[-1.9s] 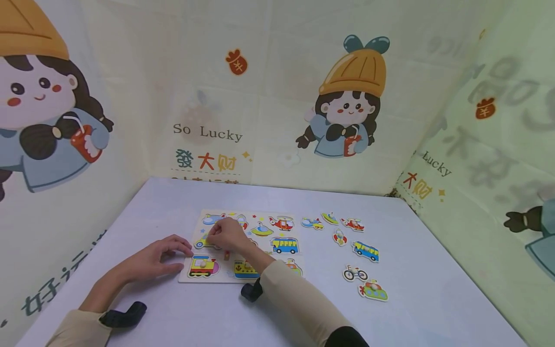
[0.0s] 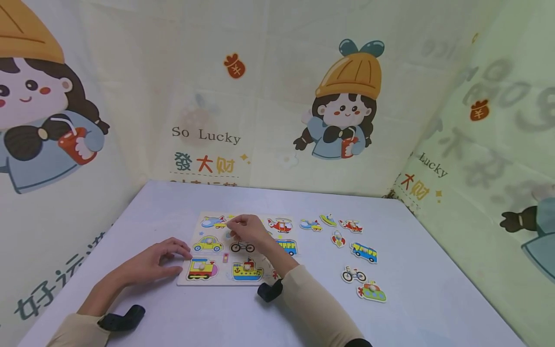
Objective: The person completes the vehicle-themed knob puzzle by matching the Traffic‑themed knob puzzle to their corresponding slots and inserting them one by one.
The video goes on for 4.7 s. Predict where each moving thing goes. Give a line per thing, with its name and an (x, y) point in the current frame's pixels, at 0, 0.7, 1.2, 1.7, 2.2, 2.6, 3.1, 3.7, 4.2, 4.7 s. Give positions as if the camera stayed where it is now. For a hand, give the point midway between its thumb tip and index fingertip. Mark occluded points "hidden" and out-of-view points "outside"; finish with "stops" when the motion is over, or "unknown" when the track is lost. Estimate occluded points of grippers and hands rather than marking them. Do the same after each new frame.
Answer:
right hand: (226, 227) (251, 222) (268, 221) (281, 219) (293, 221) (301, 222) (308, 223) stops

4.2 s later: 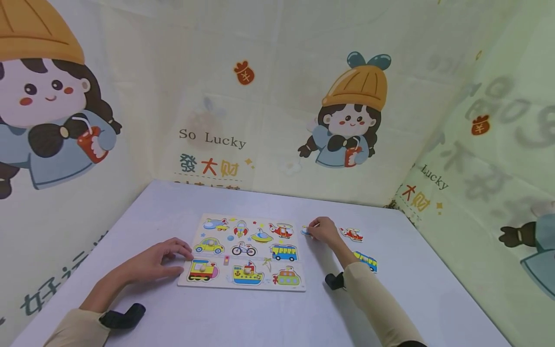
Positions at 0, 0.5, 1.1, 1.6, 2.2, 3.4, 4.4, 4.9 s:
blue airplane puzzle piece: (310, 231) (308, 231) (305, 230) (295, 227) (276, 225) (237, 228) (219, 226) (214, 225)
right hand: (309, 231) (309, 231) (307, 229) (294, 226) (274, 224) (236, 226) (217, 226) (213, 224)

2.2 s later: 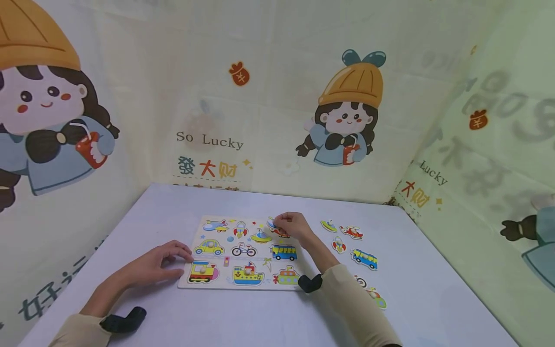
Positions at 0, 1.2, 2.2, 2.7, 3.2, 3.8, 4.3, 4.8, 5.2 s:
blue airplane puzzle piece: (275, 225) (236, 228) (218, 227) stops
right hand: (274, 224) (236, 227) (217, 227) (213, 226) (212, 225) (211, 227) (211, 224) (213, 223) (216, 221)

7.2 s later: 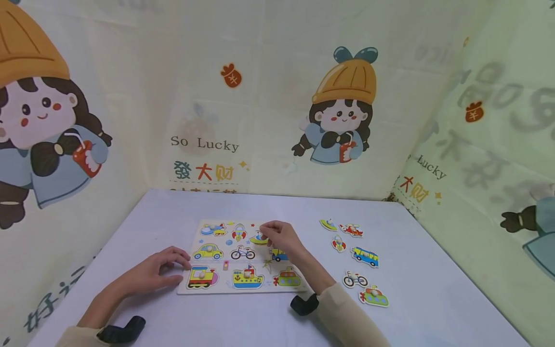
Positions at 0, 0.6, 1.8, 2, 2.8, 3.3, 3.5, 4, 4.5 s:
right hand: (259, 230) (273, 231) (323, 235) (330, 235) (342, 240) stops

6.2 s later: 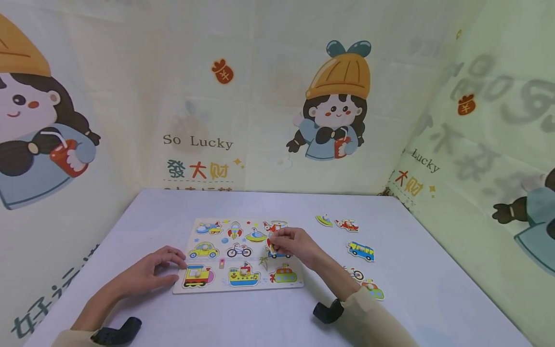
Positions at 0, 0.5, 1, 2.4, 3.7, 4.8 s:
rocket puzzle piece: (271, 245) (254, 242) (244, 237) (235, 234) stops
right hand: (269, 242) (251, 238) (241, 234) (233, 231) (230, 230) (233, 225)

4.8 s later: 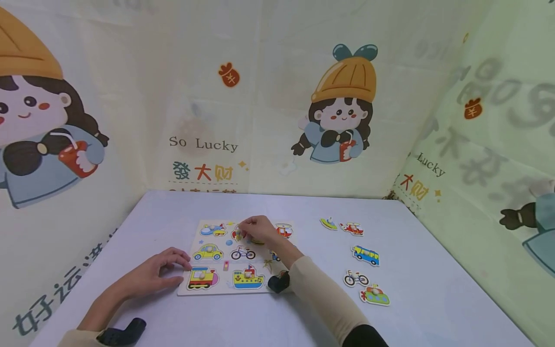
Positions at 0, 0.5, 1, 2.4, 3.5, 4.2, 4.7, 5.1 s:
right hand: (237, 228) (244, 227) (253, 224) (286, 222) (314, 222) (326, 223) stops

